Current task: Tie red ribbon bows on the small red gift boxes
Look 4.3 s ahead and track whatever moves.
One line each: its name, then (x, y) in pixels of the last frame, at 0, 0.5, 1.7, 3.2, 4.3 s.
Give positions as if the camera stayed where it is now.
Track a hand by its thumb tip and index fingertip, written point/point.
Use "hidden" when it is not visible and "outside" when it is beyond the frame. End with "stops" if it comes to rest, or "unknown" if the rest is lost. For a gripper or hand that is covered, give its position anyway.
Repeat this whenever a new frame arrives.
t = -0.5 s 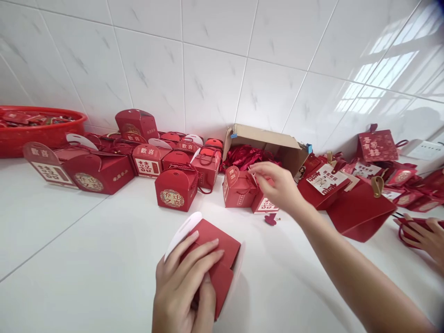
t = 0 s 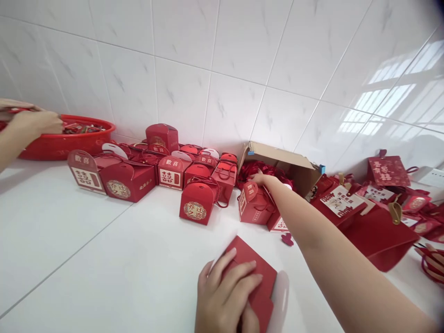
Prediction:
small red gift box with cord handles: (251, 280) (252, 283) (253, 263) (230, 230) (244, 236)
red satin ribbon: hidden hidden (333, 179) (277, 226) (282, 244)
left hand: (233, 295)/(258, 280) (239, 295)/(263, 280) (242, 269)/(258, 253) (231, 226)/(234, 222) (243, 232)/(248, 231)

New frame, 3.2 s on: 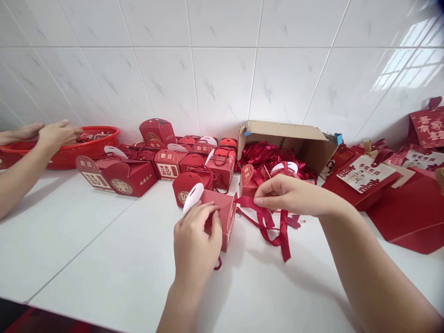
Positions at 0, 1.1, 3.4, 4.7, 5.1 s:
small red gift box with cord handles: (215, 218) (226, 224) (237, 228) (242, 231) (244, 233)
red satin ribbon: (259, 211) (265, 231) hidden (264, 234) (267, 235)
left hand: (215, 214)/(221, 209) (227, 220)/(235, 218) (232, 225)/(241, 222) (237, 228)/(248, 226) (239, 228)/(249, 228)
right hand: (255, 205)/(271, 214) (244, 221)/(238, 213) unknown

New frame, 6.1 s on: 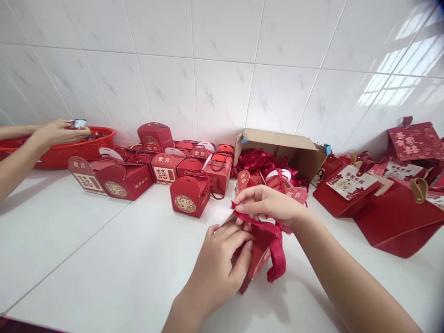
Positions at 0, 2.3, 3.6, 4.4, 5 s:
small red gift box with cord handles: (254, 250) (232, 248) (232, 248) (232, 248) (236, 248)
red satin ribbon: (275, 240) (165, 249) (231, 219) stops
right hand: (236, 210)/(236, 210) (266, 209)/(256, 217) (296, 210)/(307, 213) (280, 214)/(268, 206) (262, 216)/(259, 216)

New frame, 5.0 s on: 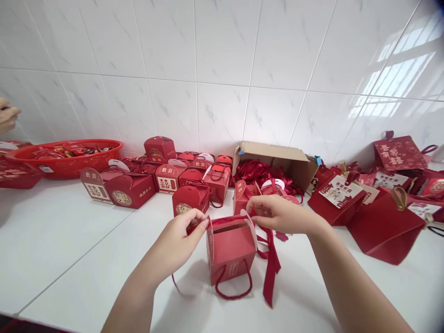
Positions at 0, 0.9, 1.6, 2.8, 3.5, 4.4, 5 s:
small red gift box with cord handles: (231, 249) (232, 249) (233, 248) (233, 248) (233, 248) (239, 267) (241, 268)
red satin ribbon: (229, 221) (230, 225) (231, 224) (231, 223) (237, 231) (240, 249) (241, 251)
left hand: (209, 218)/(205, 231) (213, 218)/(199, 235) (214, 220)/(199, 236) (213, 220)/(205, 235) (218, 229)/(205, 240) (222, 242)/(209, 257) (216, 242)/(206, 262)
right hand: (256, 221)/(253, 222) (254, 221)/(260, 226) (253, 217)/(261, 224) (251, 221)/(262, 216) (251, 234)/(261, 227) (261, 254)/(272, 256) (264, 250)/(275, 272)

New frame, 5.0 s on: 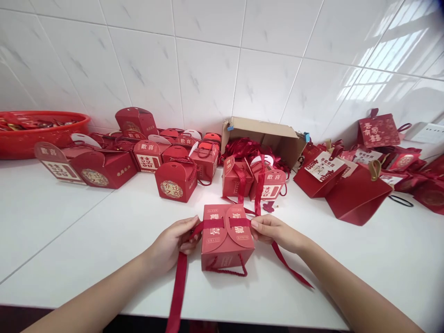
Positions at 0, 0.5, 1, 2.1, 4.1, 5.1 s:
small red gift box with cord handles: (227, 238) (226, 226) (232, 251) (231, 228) (266, 227) (263, 237)
red satin ribbon: (227, 223) (226, 224) (226, 218) (233, 204) (242, 222) (244, 220)
left hand: (202, 216)/(192, 236) (207, 216)/(201, 238) (208, 220)/(207, 225) unknown
right hand: (249, 220)/(260, 239) (244, 216)/(247, 238) (241, 222)/(239, 229) (242, 222)/(248, 216) (265, 222)/(262, 238) (282, 214)/(287, 230)

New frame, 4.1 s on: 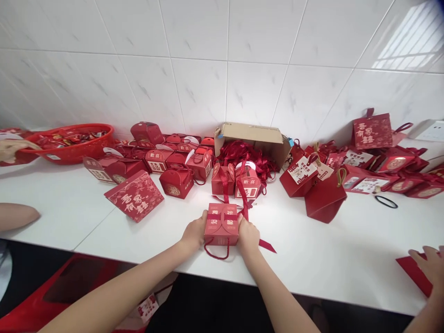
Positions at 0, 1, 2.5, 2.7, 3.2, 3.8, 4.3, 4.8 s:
small red gift box with cord handles: (222, 225) (211, 231) stops
red satin ribbon: (223, 216) (223, 216) (219, 219) (220, 217) (219, 217) (217, 219) (209, 220) (203, 223)
left hand: (213, 226)/(210, 219) (199, 215)/(197, 210) (189, 236)/(190, 242) (194, 241)/(200, 232) (186, 223)/(191, 216) (173, 212)/(177, 208) (173, 181)/(174, 183) (186, 170)/(187, 165)
right hand: (240, 217)/(238, 228) (252, 212)/(254, 224) (256, 240)/(249, 253) (236, 247)/(233, 248) (253, 235)/(254, 229) (265, 228)/(265, 226) (275, 201)/(267, 202) (247, 187)/(247, 189)

